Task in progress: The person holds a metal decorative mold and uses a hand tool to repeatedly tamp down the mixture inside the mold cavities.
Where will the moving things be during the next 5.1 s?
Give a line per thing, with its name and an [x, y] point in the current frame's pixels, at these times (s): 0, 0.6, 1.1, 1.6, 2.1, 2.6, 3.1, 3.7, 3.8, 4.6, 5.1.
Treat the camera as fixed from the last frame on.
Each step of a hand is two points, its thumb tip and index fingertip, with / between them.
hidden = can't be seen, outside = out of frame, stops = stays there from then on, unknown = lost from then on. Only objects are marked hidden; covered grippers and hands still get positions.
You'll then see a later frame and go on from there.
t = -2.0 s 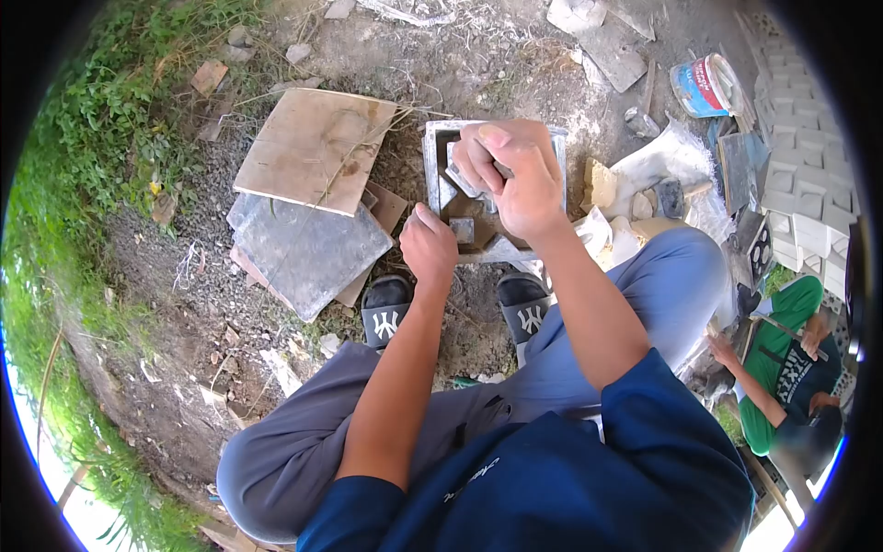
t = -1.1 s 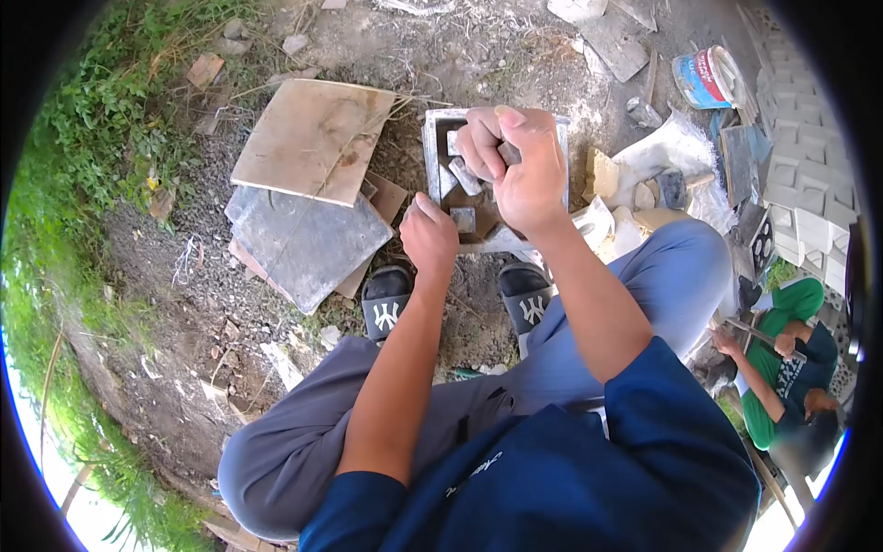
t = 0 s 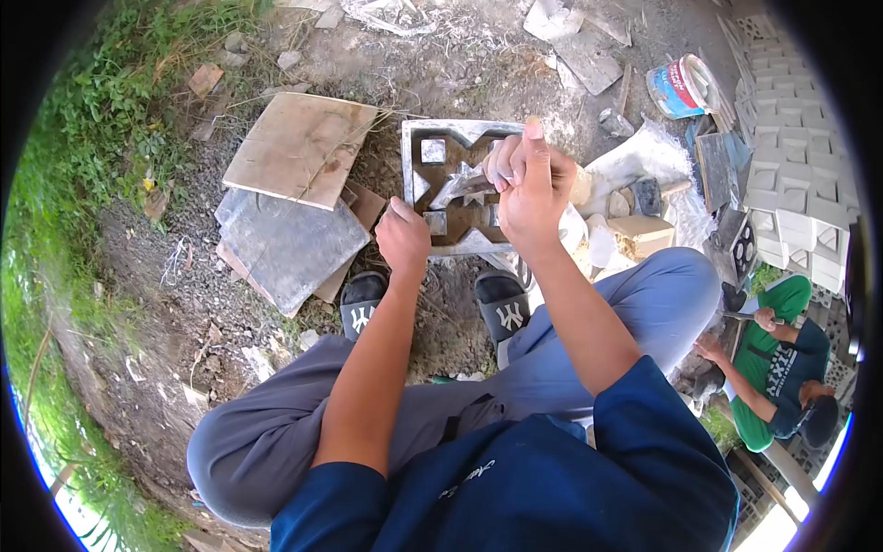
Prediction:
metal hand tamper with block head: [479, 185] [448, 188] [432, 194] [418, 180] [406, 177] [409, 191] [412, 192] [422, 194] [422, 197] [436, 203] [432, 204]
right hand: [538, 125]/[523, 182] [522, 182]/[510, 213] [489, 213]/[500, 241] [472, 194]/[488, 220] [448, 190]/[480, 216] [442, 190]/[463, 219] [464, 163]/[472, 211] [491, 172]/[487, 222] [455, 184]/[464, 215] [456, 183]/[468, 221] [455, 188]/[476, 224]

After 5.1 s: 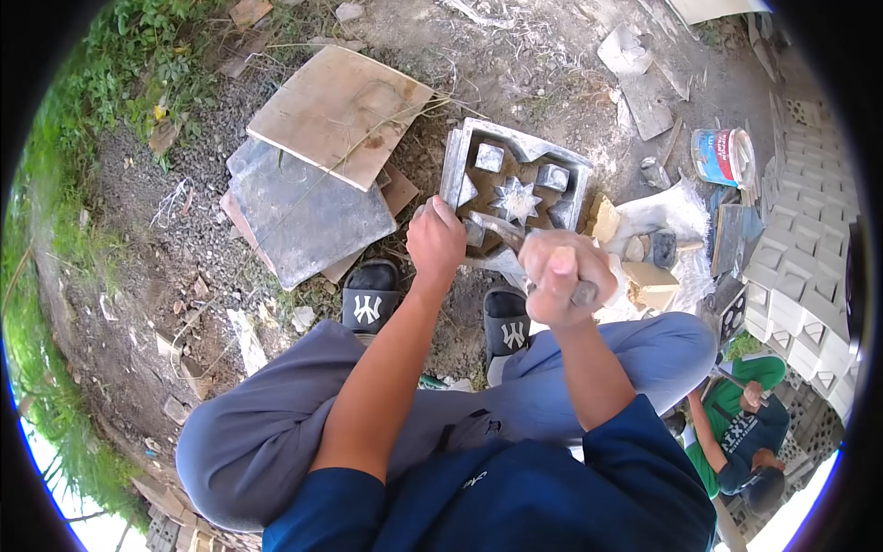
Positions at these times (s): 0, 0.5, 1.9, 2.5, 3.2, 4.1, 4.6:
metal hand tamper with block head: [516, 241] [510, 237] [508, 234] [486, 222] [509, 241] [481, 265] [492, 282]
left hand: [436, 199]/[442, 218] [439, 200]/[440, 211] [435, 200]/[441, 217] [436, 198]/[442, 210] [413, 185]/[449, 197] [433, 187]/[454, 195] [432, 188]/[459, 198]
right hand: [555, 240]/[549, 271] [554, 242]/[550, 267] [527, 218]/[517, 242] [489, 201]/[505, 233] [524, 257]/[514, 247] [558, 279]/[547, 290] [480, 328]/[502, 287]

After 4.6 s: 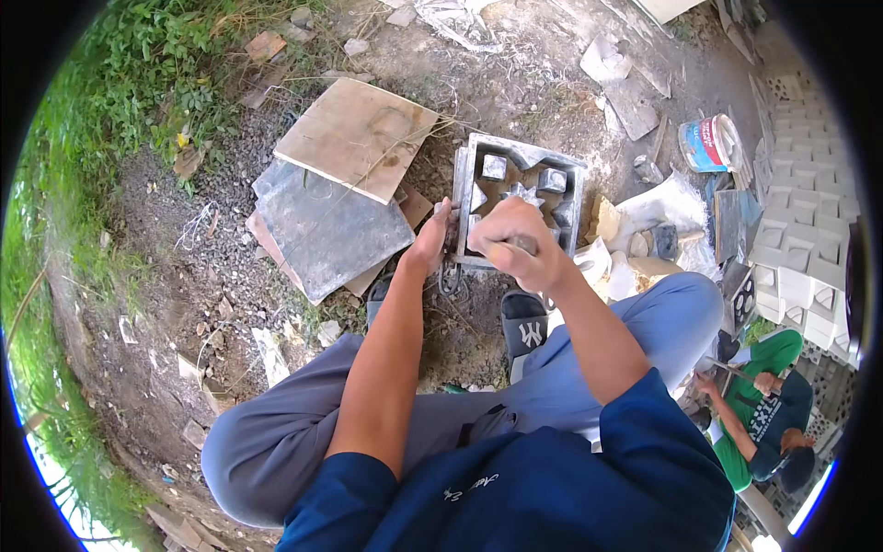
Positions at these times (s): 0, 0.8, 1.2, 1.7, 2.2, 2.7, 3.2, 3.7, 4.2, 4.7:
metal hand tamper with block head: [508, 241] [515, 260] [490, 245] [534, 232] [585, 257] [540, 261] [511, 253] [516, 297] stops
left hand: [445, 198]/[470, 207] [446, 199]/[472, 207] [454, 200]/[477, 208] [449, 200]/[468, 205] [469, 188]/[462, 203] [467, 185]/[445, 196] [467, 186]/[458, 205] stops
right hand: [503, 267]/[516, 255] [476, 267]/[490, 276] [451, 248]/[477, 253] [573, 213]/[541, 235] [673, 260]/[629, 284] [574, 304]/[566, 314] [484, 331]/[510, 326] [489, 293]/[512, 305] [467, 276]/[506, 293] [470, 288]/[512, 296]

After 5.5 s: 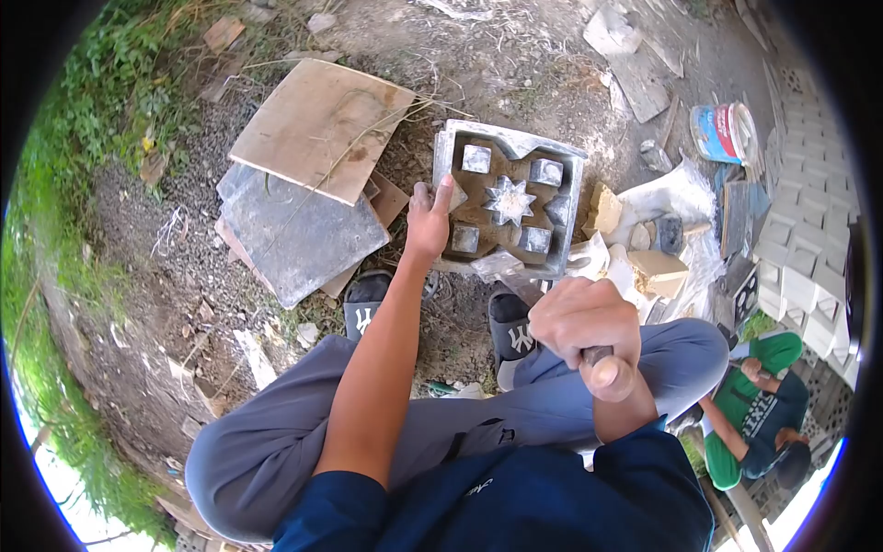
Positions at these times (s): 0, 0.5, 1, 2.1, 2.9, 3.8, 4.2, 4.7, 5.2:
metal hand tamper with block head: [527, 290] [511, 290] [526, 271] [518, 268] [513, 270] [511, 264] [520, 266] [515, 255] [514, 269]
right hand: [597, 380]/[592, 362] [608, 351]/[590, 350] [586, 311]/[587, 324] [555, 299]/[572, 307] [553, 319]/[574, 316] [569, 305]/[574, 310] [585, 324]/[577, 323] [574, 287]/[570, 301] [562, 309]/[571, 312]

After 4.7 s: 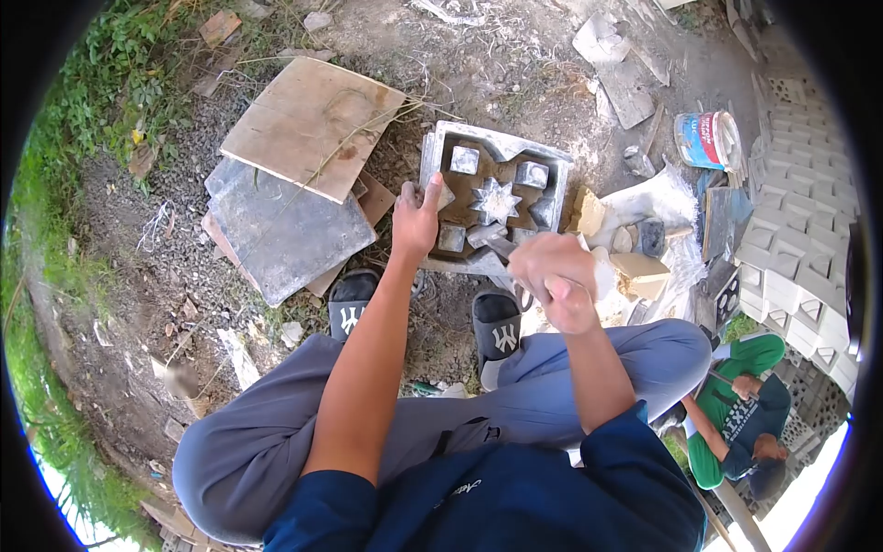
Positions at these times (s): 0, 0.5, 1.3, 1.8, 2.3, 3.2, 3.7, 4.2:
metal hand tamper with block head: [505, 250] [504, 263] [498, 272] [499, 269] [497, 260] [498, 256] [498, 267] [537, 272]
left hand: [438, 177]/[422, 198] [438, 176]/[422, 196] [438, 176]/[422, 199] [437, 176]/[422, 200] [436, 181]/[421, 202] [439, 172]/[425, 193] [437, 177]/[421, 202] [438, 176]/[406, 184]
right hand: [563, 280]/[557, 296] [551, 300]/[558, 306] [545, 322]/[557, 320] [552, 330]/[559, 325] [553, 308]/[551, 311] [543, 306]/[548, 310] [541, 337]/[549, 328] [627, 286]/[595, 300]

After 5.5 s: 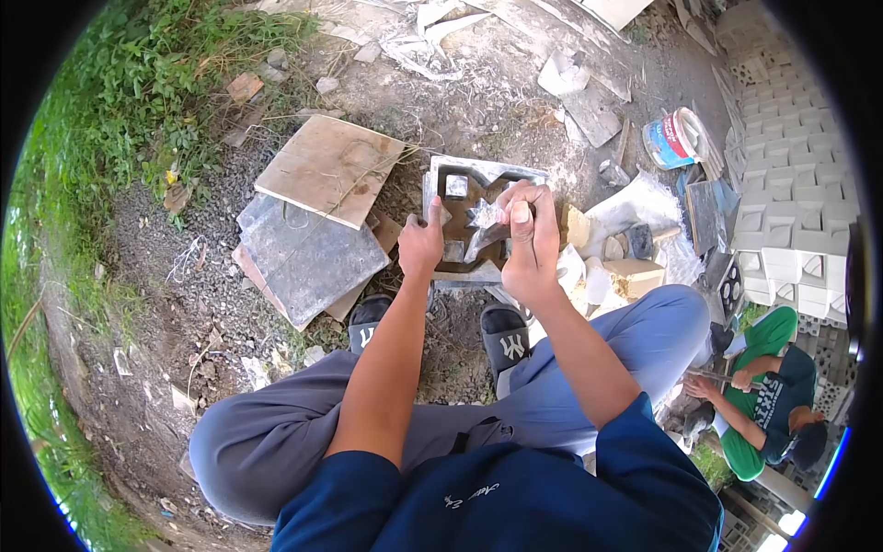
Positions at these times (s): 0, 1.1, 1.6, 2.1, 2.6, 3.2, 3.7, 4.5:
metal hand tamper with block head: [495, 233] [477, 237] [483, 235] [483, 225] [476, 199] [467, 183] [472, 194] [479, 190]
left hand: [438, 199]/[415, 219] [438, 198]/[414, 219] [438, 199]/[418, 223] [439, 197]/[419, 221] [436, 198]/[418, 224] [437, 196]/[420, 225] [425, 194]/[425, 222] [421, 206]/[424, 228]
right hand: [523, 208]/[510, 212] [482, 235]/[488, 248] [511, 232]/[511, 243] [502, 200]/[510, 228] [501, 169]/[500, 203] [499, 137]/[488, 165] [489, 148]/[486, 177] [530, 176]/[514, 202]

